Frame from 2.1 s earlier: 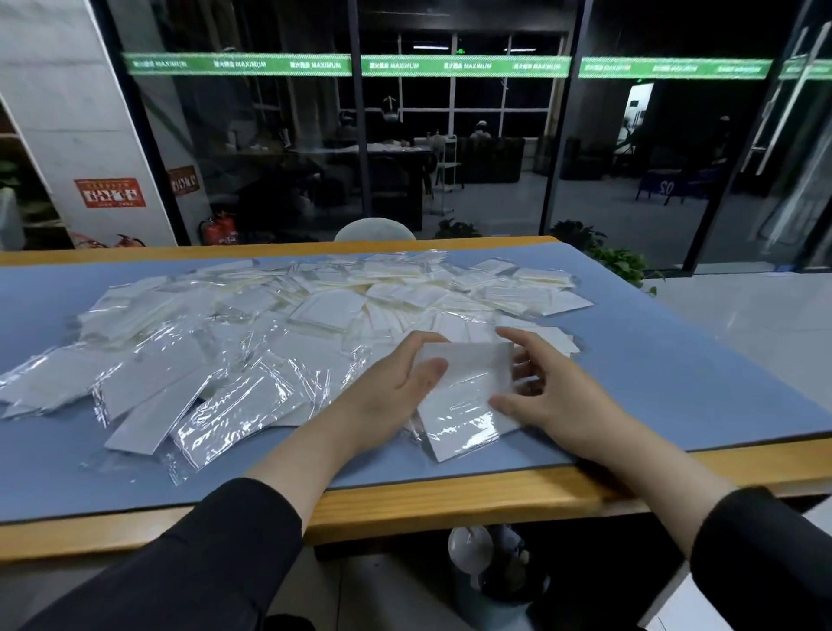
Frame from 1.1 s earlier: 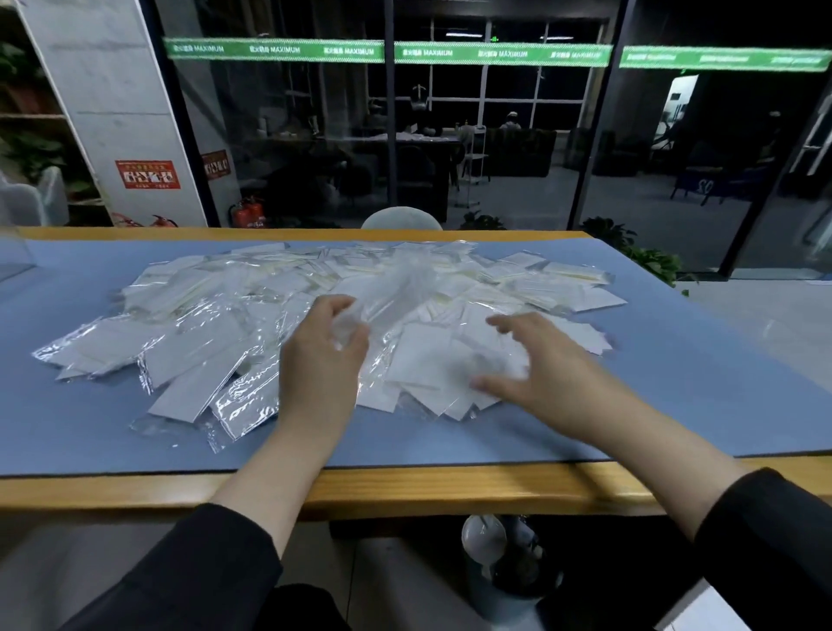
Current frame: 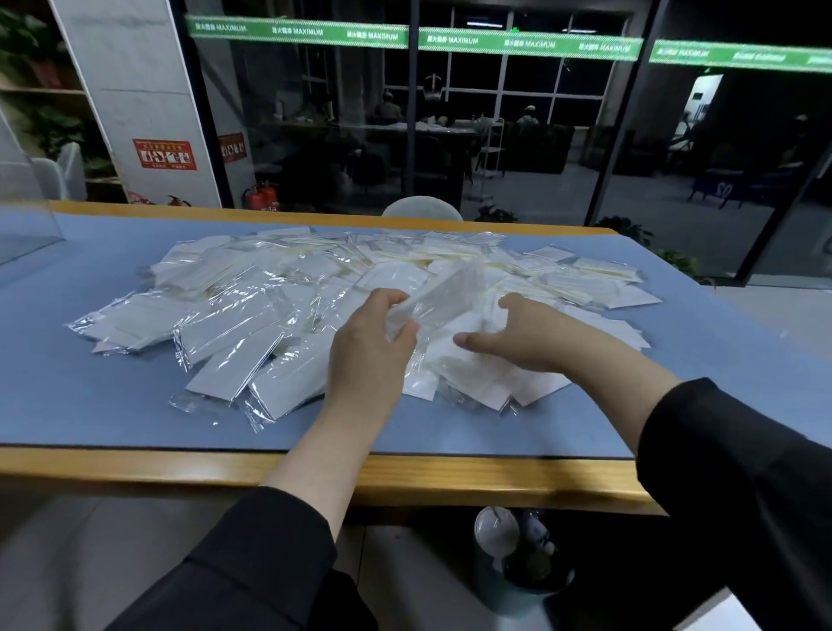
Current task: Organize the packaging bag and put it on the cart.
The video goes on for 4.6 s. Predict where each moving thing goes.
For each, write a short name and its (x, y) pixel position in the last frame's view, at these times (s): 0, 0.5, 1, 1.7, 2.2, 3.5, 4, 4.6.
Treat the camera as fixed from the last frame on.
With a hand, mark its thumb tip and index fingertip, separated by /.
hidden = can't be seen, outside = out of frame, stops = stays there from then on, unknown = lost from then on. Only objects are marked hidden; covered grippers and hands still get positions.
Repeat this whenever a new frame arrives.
stack of white packets in clear bags: (435, 299) (424, 287) (469, 317) (508, 323) (527, 344) (493, 295) (505, 317) (525, 299)
small bunch of white packets: (478, 364) (484, 339) (568, 274) (573, 318) hidden hidden hidden hidden
white packet in clear bag: hidden (539, 387) (539, 387) (539, 387) (539, 387) (525, 394) (537, 322) hidden
left hand: (412, 321)/(408, 302) (400, 314)/(392, 295) (459, 320)/(456, 290) (490, 328)/(499, 300) (510, 292)/(516, 324) (474, 306)/(466, 296) (486, 315)/(488, 303) (502, 316)/(500, 285)
right hand: (454, 337)/(503, 301) (487, 318)/(504, 269) (571, 290)/(567, 277) (604, 324)/(610, 332) (539, 351)/(543, 318) (544, 389)/(577, 387) (567, 320)/(582, 330) (620, 325)/(628, 309)

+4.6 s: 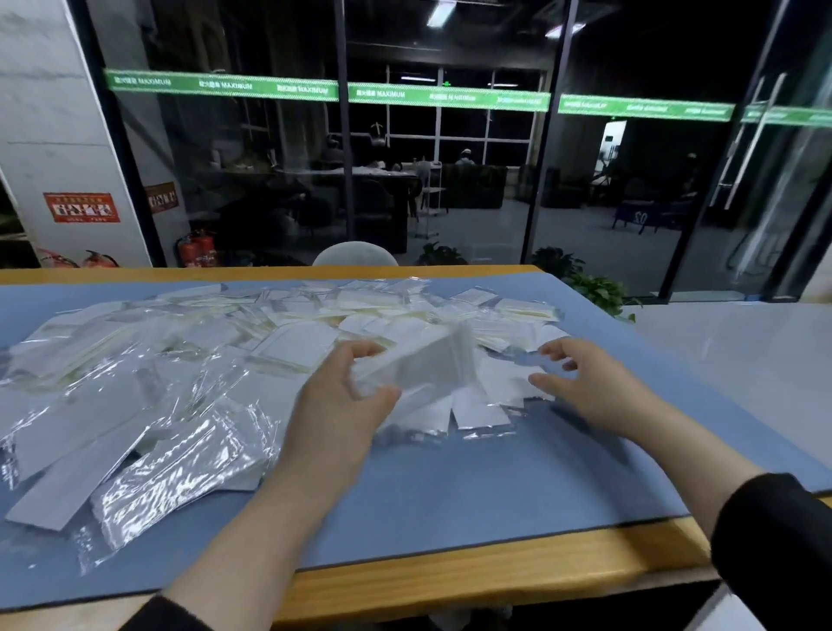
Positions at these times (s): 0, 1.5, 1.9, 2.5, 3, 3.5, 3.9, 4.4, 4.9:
stack of white packets in clear bags: (419, 366) (404, 274) (460, 325) (458, 325) (450, 329) (463, 316) (442, 302) stops
left hand: (396, 385)/(389, 353) (393, 289)/(387, 271) (437, 294)/(439, 320) (431, 284)/(435, 306) (418, 292)/(424, 304) (461, 328)/(452, 305) (436, 310)/(409, 322) (437, 310)/(418, 320) (434, 311)/(426, 312)
right hand: (531, 375)/(539, 356) (524, 302)/(534, 312) (468, 341)/(475, 288) (457, 336)/(456, 311) (450, 342)/(450, 312) (479, 331)/(473, 313) (522, 289)/(525, 285) (515, 322)/(532, 309) (520, 327)/(532, 318)

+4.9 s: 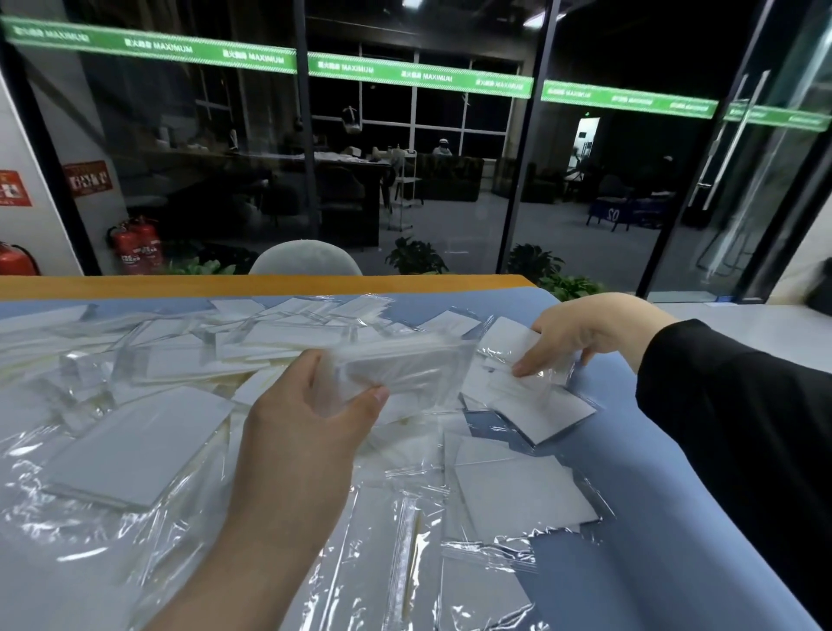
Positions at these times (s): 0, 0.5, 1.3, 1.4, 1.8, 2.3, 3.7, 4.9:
stack of white packets in clear bags: (399, 376) (386, 364) (364, 376) (363, 379) (381, 386) (425, 405) outside hidden
small bunch of white packets: (520, 349) (536, 290) (474, 343) (494, 343) (474, 402) hidden hidden hidden
left hand: (385, 385)/(368, 392) (372, 373)/(340, 390) (387, 395)/(371, 387) (386, 395)/(372, 377) (393, 406)/(378, 376) (442, 432)/(429, 377) (631, 513)/(650, 535) unknown
right hand: (513, 375)/(528, 357) (543, 321)/(529, 290) (460, 357)/(461, 350) (479, 350)/(478, 351) (476, 402)/(485, 393) (444, 446)/(436, 397) outside/(761, 588) unknown

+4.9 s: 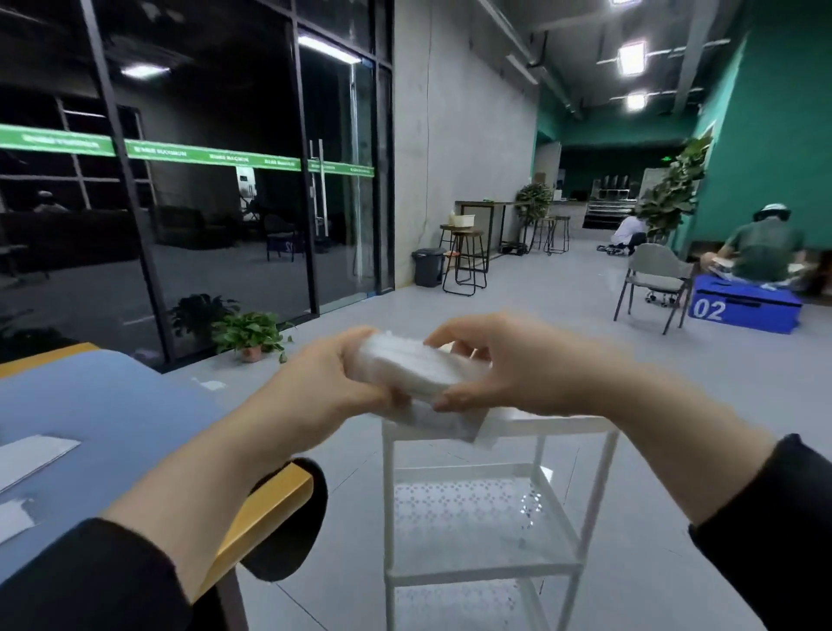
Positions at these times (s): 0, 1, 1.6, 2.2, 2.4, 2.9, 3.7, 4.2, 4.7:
stack of white packets in clear bags: (422, 380) (457, 362) (471, 358) (478, 362) (472, 362) (460, 364) (448, 362) (448, 362) hidden
left hand: (394, 408)/(401, 370) (431, 348)/(441, 338) (484, 363)/(458, 346) (479, 347)/(458, 342) (473, 341)/(460, 338) (479, 321)/(469, 325) (480, 310)/(472, 321) (418, 282)/(411, 303) outside
right hand: (430, 406)/(421, 355) (484, 359)/(496, 363) (482, 346)/(483, 366) (487, 350)/(485, 369) (482, 359)/(484, 371) (496, 366)/(490, 374) (498, 355)/(496, 367) (470, 291)/(464, 297) outside

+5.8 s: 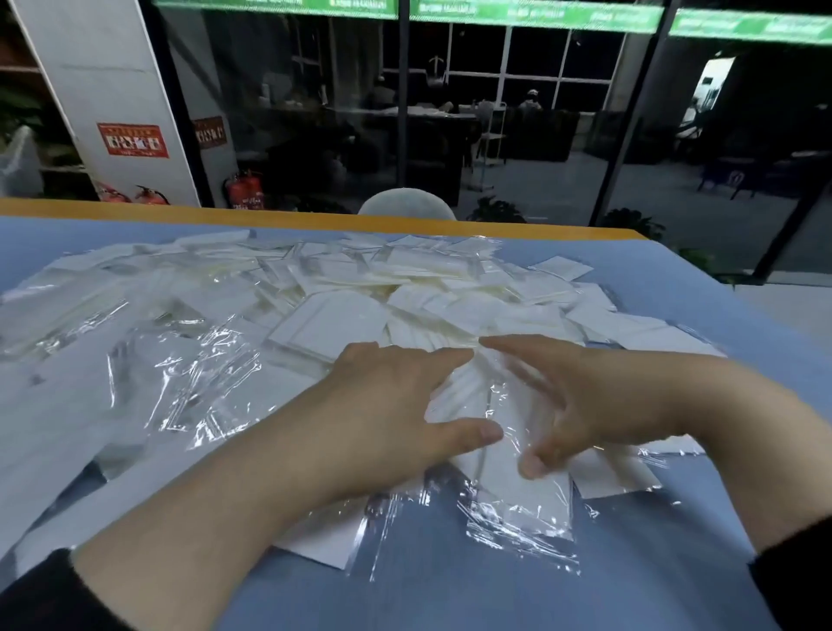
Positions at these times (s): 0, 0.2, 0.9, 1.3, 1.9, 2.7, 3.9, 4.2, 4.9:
stack of white packets in clear bags: (507, 442) (508, 443) (494, 340) (497, 332) (505, 344) (503, 335) (482, 318) (497, 316) (485, 326)
left hand: (507, 427)/(481, 364) (522, 440)/(490, 341) (484, 347)/(492, 308) (467, 342)/(468, 335) (469, 365)/(467, 344) (471, 352)/(472, 340) (487, 323)/(494, 291) (487, 327)/(495, 289) (464, 332)/(470, 322)
right hand: (525, 480)/(475, 332) (507, 459)/(469, 323) (508, 356)/(505, 330) (583, 291)/(588, 261) (634, 341)/(690, 350) (701, 340)/(711, 359) (567, 277)/(579, 265) (567, 271)/(579, 260) (624, 421)/(604, 336)

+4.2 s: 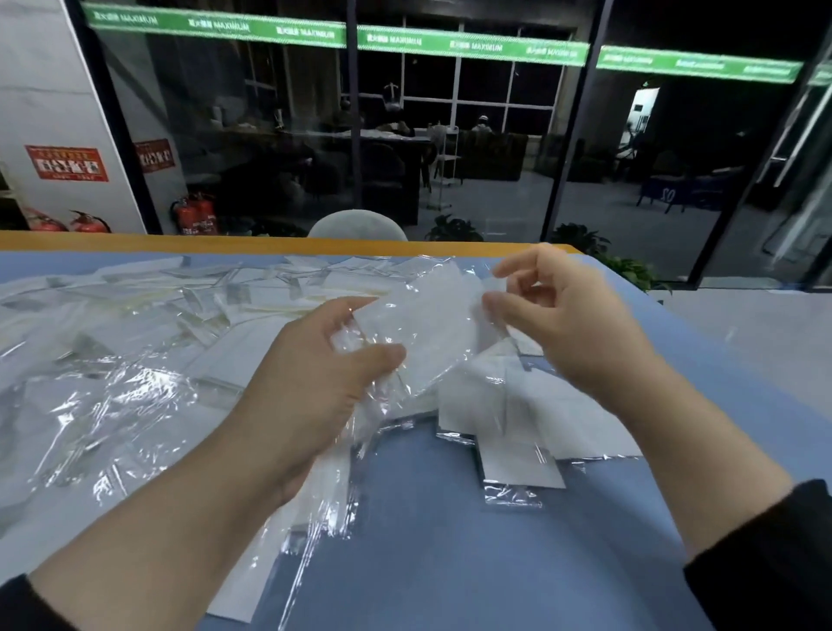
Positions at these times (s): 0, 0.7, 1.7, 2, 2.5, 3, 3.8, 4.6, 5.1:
stack of white packets in clear bags: (416, 338) (411, 349) (405, 346) (417, 360) (441, 347) (426, 335) (377, 286) (403, 339) (398, 337)
small bunch of white packets: (517, 449) (517, 449) (517, 449) (517, 449) (517, 449) (507, 425) (524, 345) (473, 374) (504, 368)
left hand: (404, 350)/(409, 312) (388, 355)/(392, 345) (382, 347)/(385, 311) (381, 353)/(403, 329) (421, 368)/(413, 351) (402, 352)/(402, 332) (352, 308)/(350, 290) (382, 320)/(389, 318) (374, 353)/(378, 330)
right hand: (483, 291)/(494, 280) (548, 432)/(532, 350) (494, 365)/(493, 373) (475, 368)/(470, 364) (471, 345)/(477, 284) (439, 460)/(504, 382) (581, 337)/(576, 360) (478, 361)/(520, 379) (546, 365)/(543, 374)

